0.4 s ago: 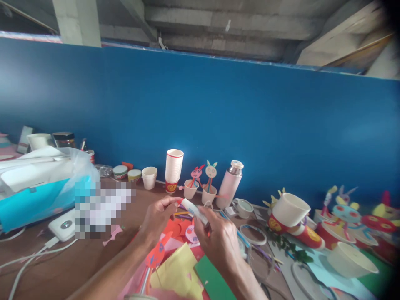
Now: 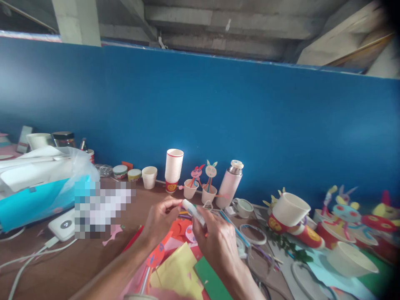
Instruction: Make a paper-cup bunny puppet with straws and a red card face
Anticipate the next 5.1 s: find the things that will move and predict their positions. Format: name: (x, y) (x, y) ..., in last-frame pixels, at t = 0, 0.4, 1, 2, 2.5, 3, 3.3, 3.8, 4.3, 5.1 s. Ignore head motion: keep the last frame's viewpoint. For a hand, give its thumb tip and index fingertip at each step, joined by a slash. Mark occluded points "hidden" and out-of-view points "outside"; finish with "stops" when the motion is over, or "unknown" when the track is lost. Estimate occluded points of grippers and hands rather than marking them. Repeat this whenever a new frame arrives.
white glue stick: (193, 211) (205, 203) (193, 212) (196, 208) (193, 201) (181, 209) (188, 224) (194, 225) (184, 208) (183, 206)
red-orange paper bunny ear: (179, 204) (181, 203) (180, 204) (186, 206) (188, 209) (187, 208) (195, 228) (196, 235) hidden hidden
left hand: (183, 206)/(189, 204) (182, 206)/(185, 203) (182, 208)/(189, 204) (183, 209)/(187, 206) (188, 211)/(193, 208) (187, 210)/(190, 208) (194, 228)/(196, 230) (196, 237)/(197, 238) (186, 209)/(190, 210) (186, 210)/(188, 211)
right hand: (199, 220)/(196, 209) (208, 212)/(207, 203) (198, 221)/(196, 210) (203, 215)/(202, 207) (198, 210)/(191, 219) (204, 209)/(198, 211) (212, 207)/(206, 206) (213, 205)/(209, 210) (189, 220)/(182, 232) (192, 216)/(188, 229)

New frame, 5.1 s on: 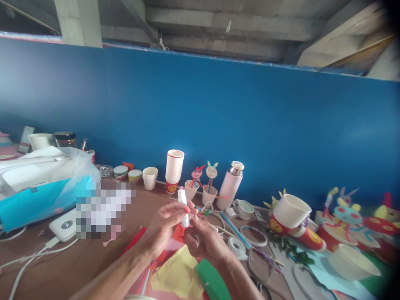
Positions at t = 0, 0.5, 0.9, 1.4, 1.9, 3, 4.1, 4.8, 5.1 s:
right hand: (193, 217)/(188, 231) (192, 218)/(187, 235) (191, 221)/(186, 235) (190, 220)/(186, 235) (192, 220)/(186, 233) (189, 222)/(185, 232) (190, 223)/(185, 234) (187, 226)/(183, 233) (182, 226)/(180, 229)

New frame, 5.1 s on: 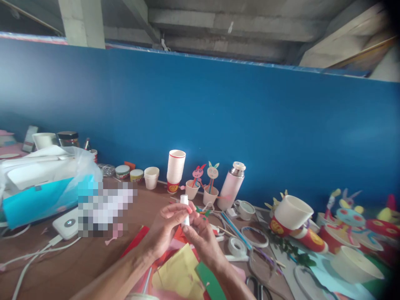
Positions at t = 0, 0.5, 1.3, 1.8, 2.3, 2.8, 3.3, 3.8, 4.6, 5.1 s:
white glue stick: (185, 211) (189, 210) (196, 217) (194, 221) (199, 213) (217, 218) (216, 218) (214, 218) (223, 216) (223, 216)
left hand: (190, 212)/(192, 212) (195, 222)/(200, 228) (197, 233)/(204, 241) (194, 236)/(202, 247) (192, 225)/(197, 227) (188, 220)/(194, 221) (183, 226)/(189, 226) (182, 226)/(188, 229) (181, 215)/(186, 209) (180, 211)/(182, 212)
right hand: (184, 226)/(182, 228) (205, 211)/(200, 210) (206, 211)/(200, 212) (201, 220)/(200, 223) (212, 208)/(209, 212) (225, 211)/(224, 209) (223, 211)/(223, 206) (216, 208)/(211, 207) (195, 217)/(195, 225) (205, 218)/(209, 224)

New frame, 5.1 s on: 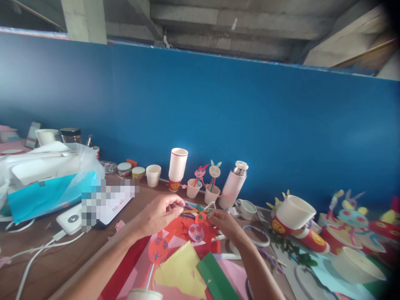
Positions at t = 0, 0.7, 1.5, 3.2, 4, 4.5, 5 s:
round pink paper bunny face: (196, 232) (196, 232) (196, 230) (200, 219) (201, 214) (197, 216) (195, 216)
left hand: (183, 209)/(185, 209) (184, 212)/(185, 213) (185, 209)/(192, 203) (181, 200)/(184, 204) stops
right hand: (207, 217)/(211, 223) (203, 227)/(208, 232) (203, 223)/(201, 227) (204, 220)/(206, 224) (210, 213)/(208, 217) (206, 213)/(204, 217) (200, 213)/(198, 216)

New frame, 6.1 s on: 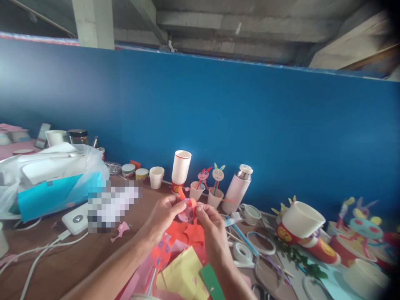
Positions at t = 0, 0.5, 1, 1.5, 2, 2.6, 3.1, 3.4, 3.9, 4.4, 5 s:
round pink paper bunny face: (188, 212) (188, 220) (189, 220) (186, 215) (186, 215) (185, 216) (188, 220) (189, 221) (192, 225) stops
red-orange paper bunny ear: (182, 194) (185, 199) (187, 199) (183, 194) (184, 195) (184, 195) (186, 198) (187, 199) (191, 202) stops
red-orange paper bunny ear: (194, 206) (209, 198) (207, 200) (197, 209) (197, 207) (197, 206) (203, 202) (205, 201) (202, 203) stops
left hand: (190, 201)/(191, 203) (193, 207)/(193, 211) (196, 209)/(194, 213) (191, 203)/(193, 205) (190, 204)/(194, 204) (190, 203)/(194, 202) (196, 206)/(198, 207) (197, 209)/(198, 210) stops
right hand: (200, 207)/(197, 212) (213, 201)/(208, 208) (210, 204)/(207, 209) (200, 212)/(199, 218) (199, 212)/(197, 217) (199, 212)/(198, 216) (205, 207)/(203, 212) (208, 205)/(206, 210) (204, 207)/(202, 211) stops

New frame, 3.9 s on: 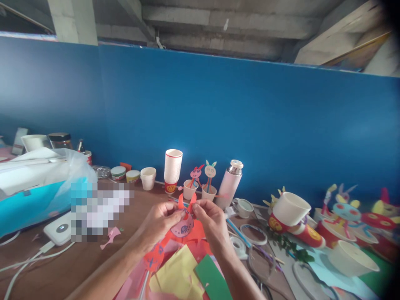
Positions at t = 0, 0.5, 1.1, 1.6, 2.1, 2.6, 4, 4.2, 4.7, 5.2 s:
red-orange paper bunny ear: (193, 201) (192, 201) (190, 202) stops
right hand: (195, 205)/(193, 210) (194, 206)/(192, 211) (193, 207)/(191, 211) (192, 206)/(191, 211) (188, 211)/(186, 214) (189, 212)/(186, 215) (189, 213)/(187, 219) stops

